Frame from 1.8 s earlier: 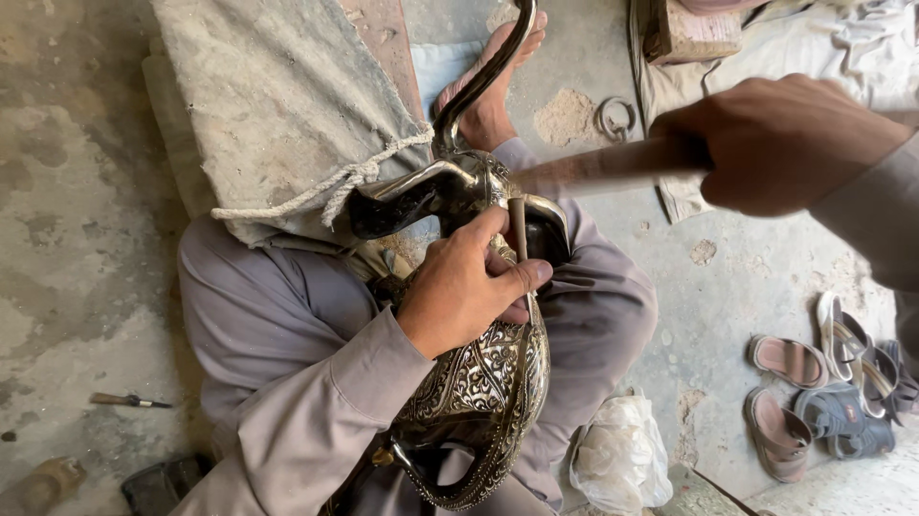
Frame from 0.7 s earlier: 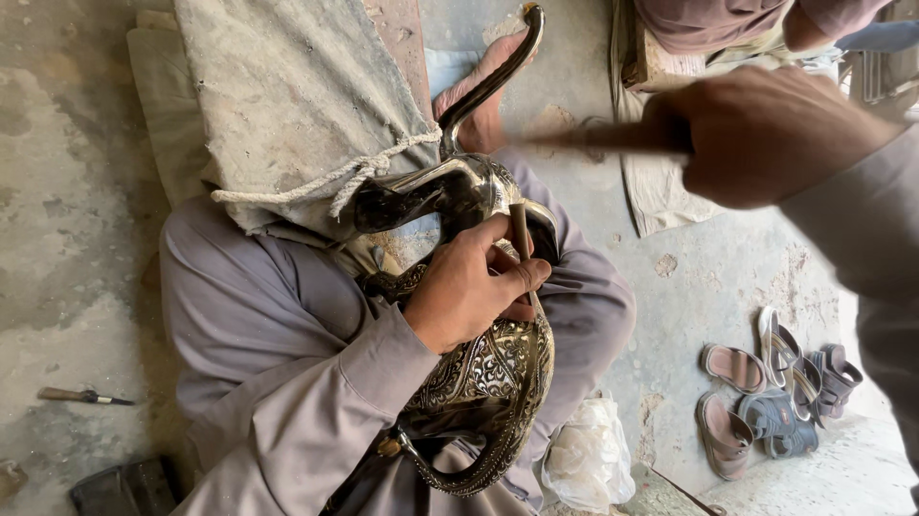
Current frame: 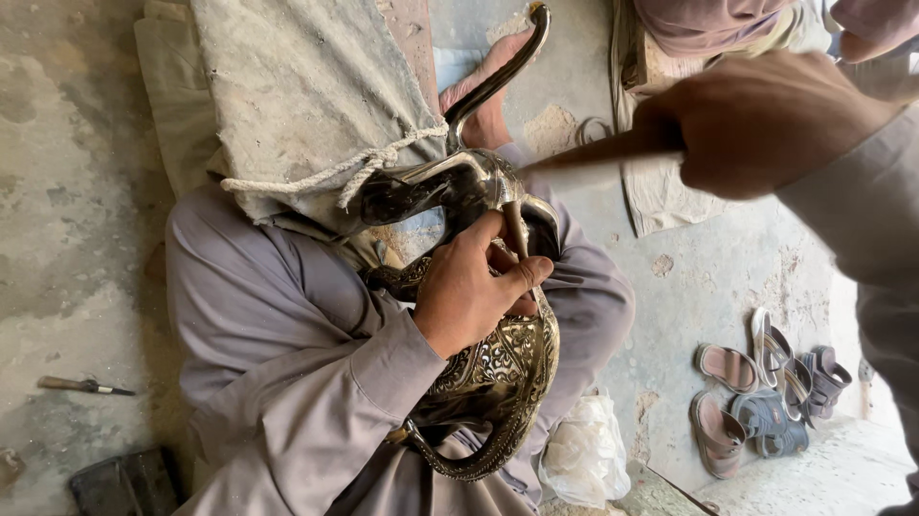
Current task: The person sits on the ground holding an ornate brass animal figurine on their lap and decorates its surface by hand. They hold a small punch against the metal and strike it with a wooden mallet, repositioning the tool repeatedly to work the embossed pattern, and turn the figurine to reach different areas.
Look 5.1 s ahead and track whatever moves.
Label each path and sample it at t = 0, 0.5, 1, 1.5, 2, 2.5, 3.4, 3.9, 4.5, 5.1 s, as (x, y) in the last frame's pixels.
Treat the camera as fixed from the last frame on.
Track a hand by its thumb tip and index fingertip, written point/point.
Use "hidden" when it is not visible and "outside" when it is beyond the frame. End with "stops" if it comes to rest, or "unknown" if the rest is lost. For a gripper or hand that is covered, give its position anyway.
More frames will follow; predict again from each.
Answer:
small metal punch: (518, 244) (515, 245) (514, 249) (516, 254) (514, 256) (515, 261) (512, 269) (512, 270) (509, 277) (509, 277)
wooden mallet stick: (682, 132) (681, 132) (682, 122) (680, 112) (684, 108) (680, 112) (676, 118) (673, 119) (676, 141) (685, 156)
left hand: (548, 262)/(524, 250) (543, 268)/(521, 256) (542, 267)/(522, 255) (546, 272)/(525, 254) (546, 278)/(522, 263) (544, 283)/(521, 265) (544, 287)/(517, 274) (545, 293)/(516, 279) (541, 300)/(515, 279) (542, 306)/(521, 277)
right hand: (714, 142)/(684, 153) (697, 135)/(671, 148) (694, 118)/(677, 133) (713, 115)/(675, 124) (706, 127)/(674, 118) (714, 126)/(672, 115) (698, 121)/(663, 122) (704, 126)/(672, 117) (689, 140)/(656, 139) (700, 165)/(649, 163)

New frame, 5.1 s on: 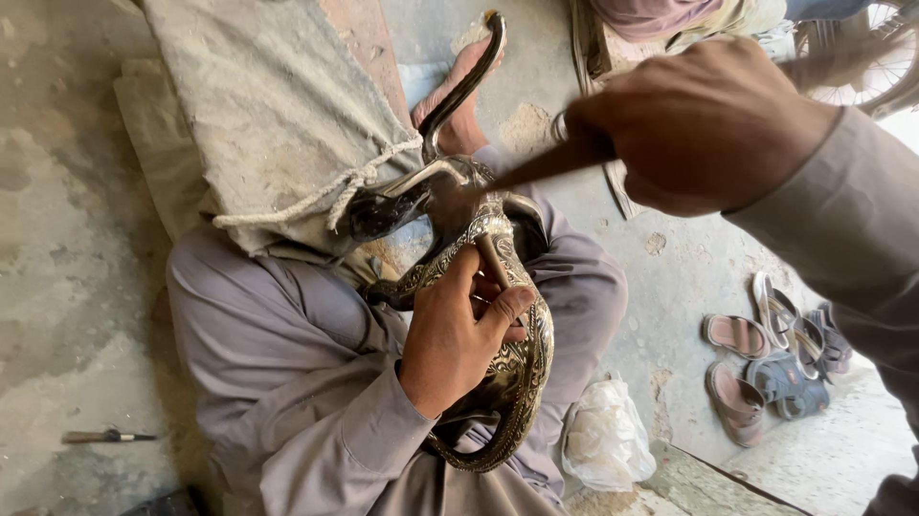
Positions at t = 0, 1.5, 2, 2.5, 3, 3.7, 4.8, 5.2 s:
small metal punch: (497, 268) (491, 286) (491, 289) (496, 292) (501, 294) (503, 298) (509, 313) (507, 316)
wooden mallet stick: (646, 129) (631, 141) (624, 148) (645, 145) (643, 147) (647, 156) (698, 201) (659, 185)
left hand: (531, 290)/(508, 266) (525, 305)/(499, 299) (526, 309)/(501, 298) (531, 314)/(500, 306) (535, 316)/(506, 311) (537, 326)/(508, 313) (542, 342)/(509, 335) (541, 344)/(506, 340)
right hand: (661, 135)/(614, 140) (630, 161)/(641, 166) (625, 150)/(612, 150) (642, 147)/(617, 143) (677, 146)/(639, 132) (680, 161)/(651, 148) (675, 196)/(650, 181) (672, 198)/(641, 176)

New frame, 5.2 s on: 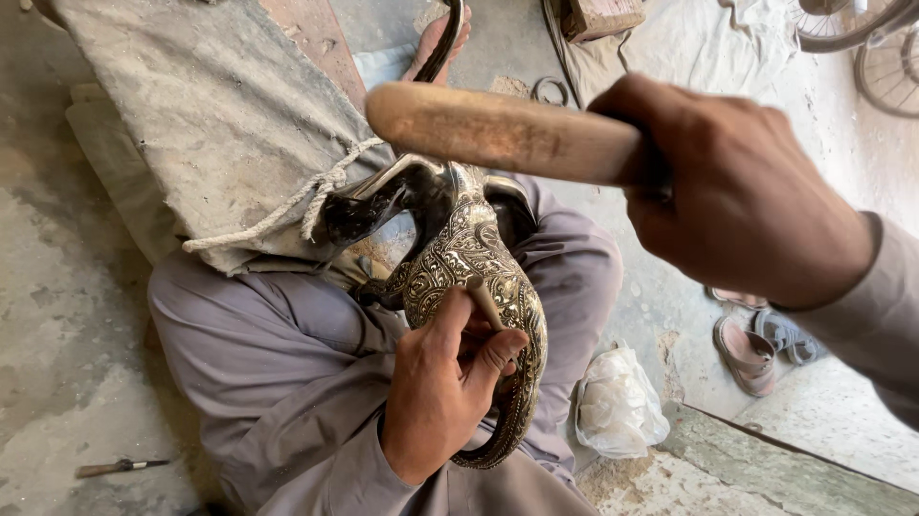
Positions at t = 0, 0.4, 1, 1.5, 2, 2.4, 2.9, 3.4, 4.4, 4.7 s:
ornate brass elephant figurine: (467, 269) (467, 269) (488, 310) (490, 282) (488, 278) (488, 278) (488, 278) (474, 300) (491, 290) (465, 281)
small metal punch: (488, 308) (488, 309) (429, 297) (473, 284) (469, 281) (468, 281) (462, 281) (402, 309) (477, 289) (513, 317)
wooden mallet stick: (632, 152) (654, 172) (685, 211) (646, 152) (623, 130) (612, 128) (600, 115) (687, 255) (708, 241) (710, 249)
left hand: (525, 334)/(491, 332) (523, 334)/(491, 329) (471, 306)/(448, 292) (505, 292)/(483, 291) (500, 294)/(480, 286) (500, 292)/(484, 284) (494, 290)/(477, 287) (434, 321)/(417, 305) (516, 325)/(485, 294) (540, 359)/(523, 317)
right hand: (647, 164)/(612, 144) (650, 172)/(618, 152) (706, 215)/(658, 159) (655, 151)/(613, 107) (604, 134)/(596, 142) (621, 132)/(594, 143) (572, 105)/(546, 95) (690, 282)/(694, 226) (688, 275)/(710, 216) (687, 275)/(713, 215)

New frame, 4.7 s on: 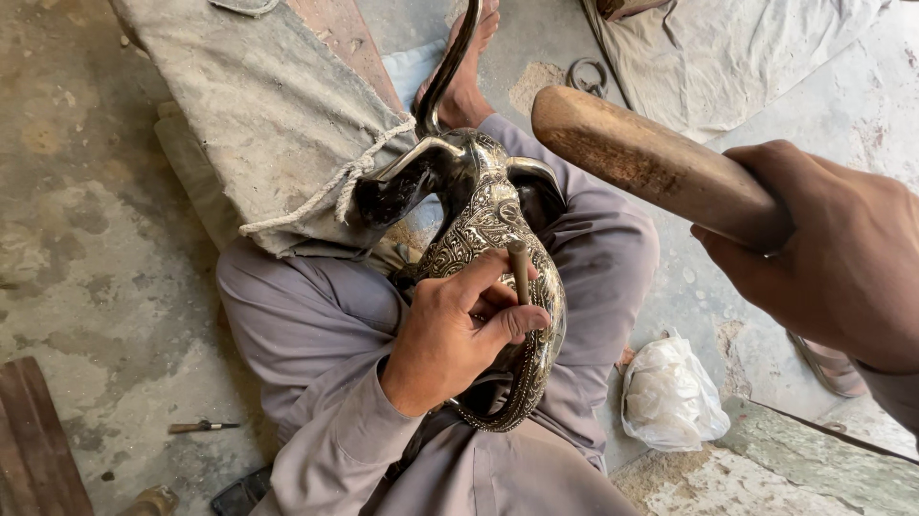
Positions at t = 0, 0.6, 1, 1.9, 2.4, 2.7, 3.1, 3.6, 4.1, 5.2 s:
small metal punch: (521, 278) (547, 295) (545, 299) (545, 294) (543, 297) (544, 302) (545, 303) (306, 309) (307, 327) (424, 288)
wooden mallet stick: (732, 204) (775, 215) (745, 246) (757, 210) (733, 224) (734, 248) (726, 250) (680, 351) (645, 268) (707, 284)
left hand: (548, 317)/(532, 278) (563, 332)/(547, 284) (557, 327)/(548, 279) (551, 327)/(548, 286) (550, 327)/(543, 283) (552, 333)/(536, 302) (552, 333)/(541, 296) (340, 317)/(324, 310) (335, 336)/(322, 333) (454, 313)/(435, 285)
right hand: (708, 233)/(735, 168) (747, 246)/(753, 195) (748, 252)/(740, 208) (713, 258)/(731, 219) (710, 262)/(727, 219) (745, 258)/(736, 224) (729, 270)/(730, 244) (657, 310)/(640, 300) (669, 269)/(631, 243) (663, 315)/(685, 294)

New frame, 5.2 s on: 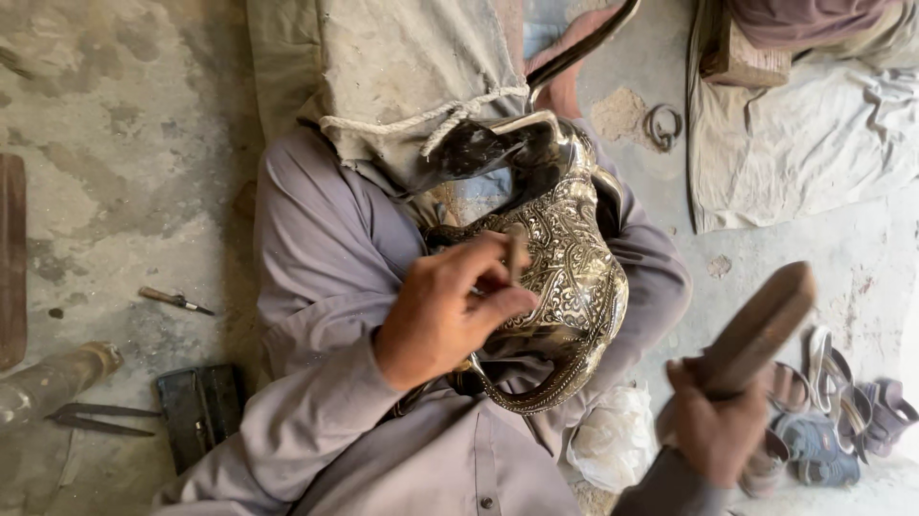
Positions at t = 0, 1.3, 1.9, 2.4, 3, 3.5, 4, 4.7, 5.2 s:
small metal punch: (515, 258) (621, 317) (606, 311) (603, 312) (605, 310) (603, 306) (605, 302) (600, 306) (595, 306)
wooden mallet stick: (732, 358) (796, 361) (873, 339) (872, 335) (906, 307) (888, 294) (870, 297) (892, 273) (870, 275)
left hand: (540, 293)/(525, 259) (620, 343)/(631, 301) (602, 344)/(618, 291) (600, 342)/(616, 291) (604, 344)/(611, 299) (603, 340)/(604, 292) (601, 338)/(600, 292) (591, 346)/(596, 295) (590, 344)/(600, 293)
right hand: (678, 371)/(705, 360) (802, 382)/(820, 328) (808, 359)/(858, 312) (809, 349)/(863, 304) (812, 337)/(841, 296) (818, 331)/(828, 298) (803, 330)/(817, 285) (796, 320)/(804, 285) (795, 321)/(799, 282)

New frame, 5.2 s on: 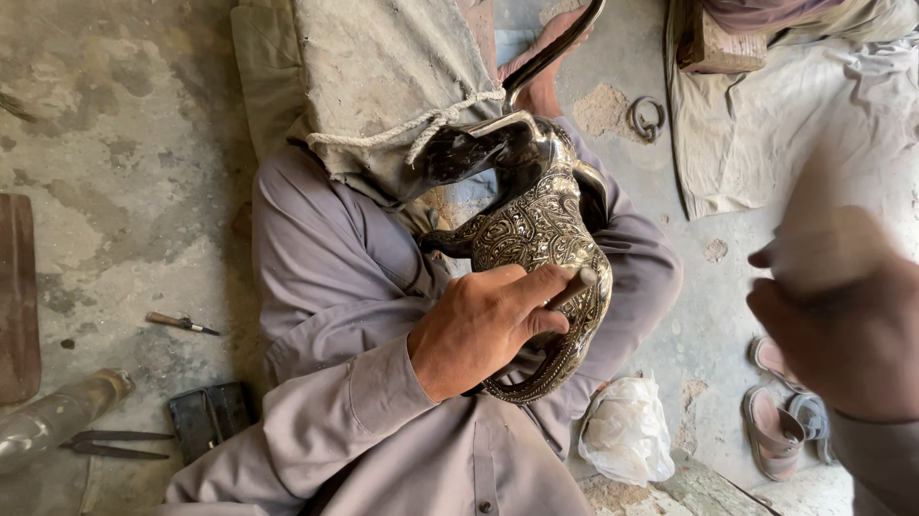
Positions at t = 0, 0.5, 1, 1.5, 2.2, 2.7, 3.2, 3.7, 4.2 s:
small metal punch: (573, 287) (568, 286) (563, 293) (555, 292) (546, 284) (543, 283) (535, 278) stops
wooden mallet stick: (829, 236) (813, 245) (779, 255) (768, 254) (830, 208) (854, 198) (850, 184) stops
left hand: (571, 323)/(577, 274) (564, 325)/(561, 279) (561, 328)/(562, 282) (558, 323)/(558, 283) (553, 315)/(544, 282) (549, 318)/(545, 276) (544, 314)/(536, 278) (537, 315)/(537, 274) (535, 317)/(541, 267)
right hand: (766, 287)/(765, 249) (764, 281)/(761, 252) (759, 292)/(759, 247) (758, 278)/(753, 252) (752, 264)/(765, 233) (762, 274)/(772, 235) (764, 273)/(765, 195) (763, 263)/(775, 222) (745, 256)/(757, 210)

